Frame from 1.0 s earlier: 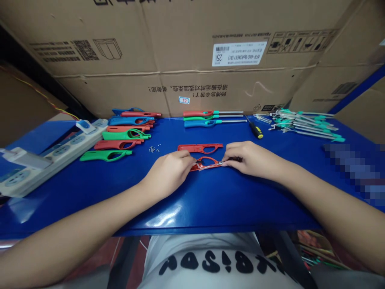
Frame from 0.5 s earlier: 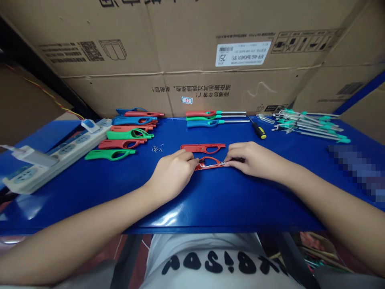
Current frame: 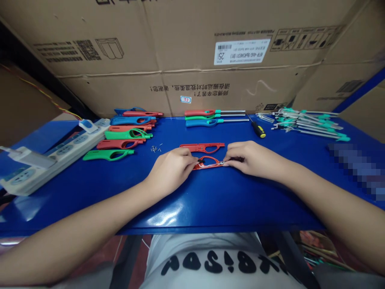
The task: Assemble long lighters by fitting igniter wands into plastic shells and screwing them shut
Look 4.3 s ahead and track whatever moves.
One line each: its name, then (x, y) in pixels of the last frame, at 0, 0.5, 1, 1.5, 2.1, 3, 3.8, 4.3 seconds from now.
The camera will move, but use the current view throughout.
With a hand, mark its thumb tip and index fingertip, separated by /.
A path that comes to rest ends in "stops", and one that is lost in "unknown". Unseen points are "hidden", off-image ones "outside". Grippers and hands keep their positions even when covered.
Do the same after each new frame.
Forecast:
left hand: (196, 163)/(197, 164) (192, 171)/(198, 159) (198, 172)/(205, 160) (203, 174)/(210, 163) (204, 175)/(211, 163) (202, 175)/(212, 166) (202, 175)/(214, 173) (202, 175)/(214, 173)
right hand: (225, 163)/(226, 166) (225, 163)/(226, 166) (233, 166)/(232, 166) (219, 163)/(218, 167) (216, 163)/(215, 168) (223, 165)/(225, 164) (221, 170)/(223, 167) (221, 168)/(222, 168)

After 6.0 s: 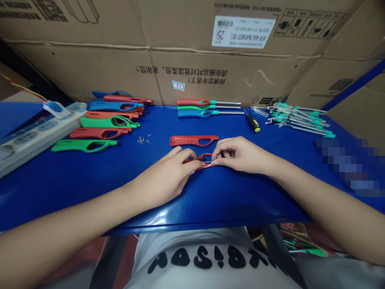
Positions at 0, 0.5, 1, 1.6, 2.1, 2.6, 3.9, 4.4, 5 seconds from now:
left hand: (193, 169)/(206, 167) (188, 171)/(211, 167) (188, 172)/(213, 165) (194, 170)/(206, 167) (193, 171)/(205, 169) (189, 174)/(204, 165) (188, 167)/(200, 162) stops
right hand: (213, 163)/(214, 163) (214, 161)/(214, 161) (220, 166)/(217, 168) (222, 168)/(212, 168) (221, 168)/(212, 168) (220, 169)/(212, 168) (264, 118)/(258, 118) (282, 118)/(280, 109) (275, 116)/(279, 115)

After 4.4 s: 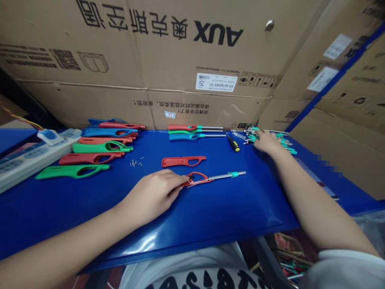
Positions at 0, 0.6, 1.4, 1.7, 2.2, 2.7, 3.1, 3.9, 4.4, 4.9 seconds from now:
teal plastic trigger: hidden hidden (252, 132) (215, 157) (208, 160) (194, 181) (193, 181) (193, 183) (197, 183) (197, 183)
left hand: (182, 185)/(192, 181) (183, 186)/(191, 182) (184, 187)/(192, 182) (187, 188)/(194, 176) (184, 189)/(188, 181) (186, 190)/(189, 182) (186, 190)/(189, 183) (186, 189)/(191, 179) (186, 190)/(200, 179) (181, 189)/(199, 179)
right hand: (256, 140)/(254, 132) (251, 138)/(253, 137) (250, 131)/(250, 134) (221, 154)/(222, 156) (213, 163)/(215, 164) (202, 182)/(202, 184) (202, 181)/(202, 185) (204, 184)/(204, 188) (211, 165)/(206, 166) unknown

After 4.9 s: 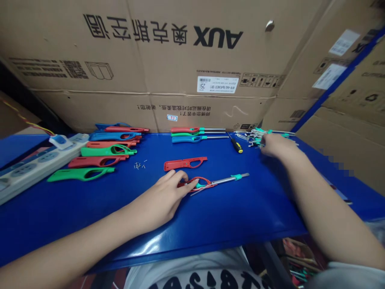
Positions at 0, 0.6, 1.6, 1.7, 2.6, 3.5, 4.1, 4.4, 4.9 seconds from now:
small clear gas tank with white valve: hidden hidden (195, 176) (193, 176) (182, 171) (188, 178) stops
left hand: (183, 192)/(201, 182) (184, 190)/(192, 186) (195, 187)/(199, 172) (193, 184)/(197, 172) (185, 169)/(183, 178) (191, 178)/(196, 179) (193, 180)/(196, 182) stops

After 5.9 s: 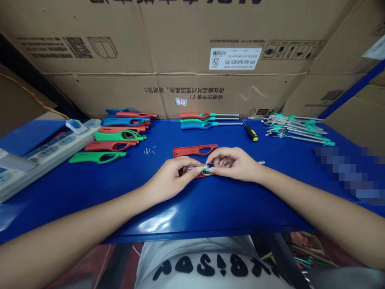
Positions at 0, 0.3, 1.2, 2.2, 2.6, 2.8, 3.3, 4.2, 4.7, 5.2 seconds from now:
right hand: (210, 171)/(208, 165) (210, 172)/(207, 165) (216, 163)/(207, 163) (211, 166)/(211, 170) (211, 167)/(211, 169) (211, 167)/(211, 170) (209, 167)/(210, 170) (208, 161)/(211, 164) (206, 165)/(211, 165) (209, 162)/(213, 165)

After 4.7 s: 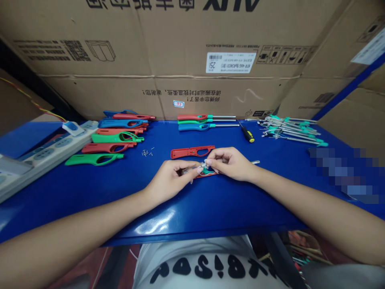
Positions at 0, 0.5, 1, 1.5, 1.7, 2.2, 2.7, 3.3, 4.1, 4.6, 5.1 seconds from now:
small clear gas tank with white valve: (198, 167) (199, 167) (199, 167) (197, 168) (197, 168) (192, 170) (191, 172) (192, 173) (193, 173) hidden hidden
left hand: (204, 170)/(205, 170) (204, 170)/(205, 168) (204, 170)/(206, 168) (203, 172)/(208, 167) (202, 172)/(208, 168) (194, 172)/(195, 170) (193, 176)/(194, 174) (196, 177)/(197, 176) (196, 182)/(199, 175) (194, 182)/(209, 175) (195, 178)/(207, 175)
right hand: (203, 166)/(208, 166) (206, 163)/(210, 166) (204, 164)/(209, 165) (205, 169)/(212, 169) (204, 169)/(211, 169) (208, 155)/(208, 159) (208, 157)/(208, 161) (208, 176)/(198, 173) (219, 173)/(212, 173) stops

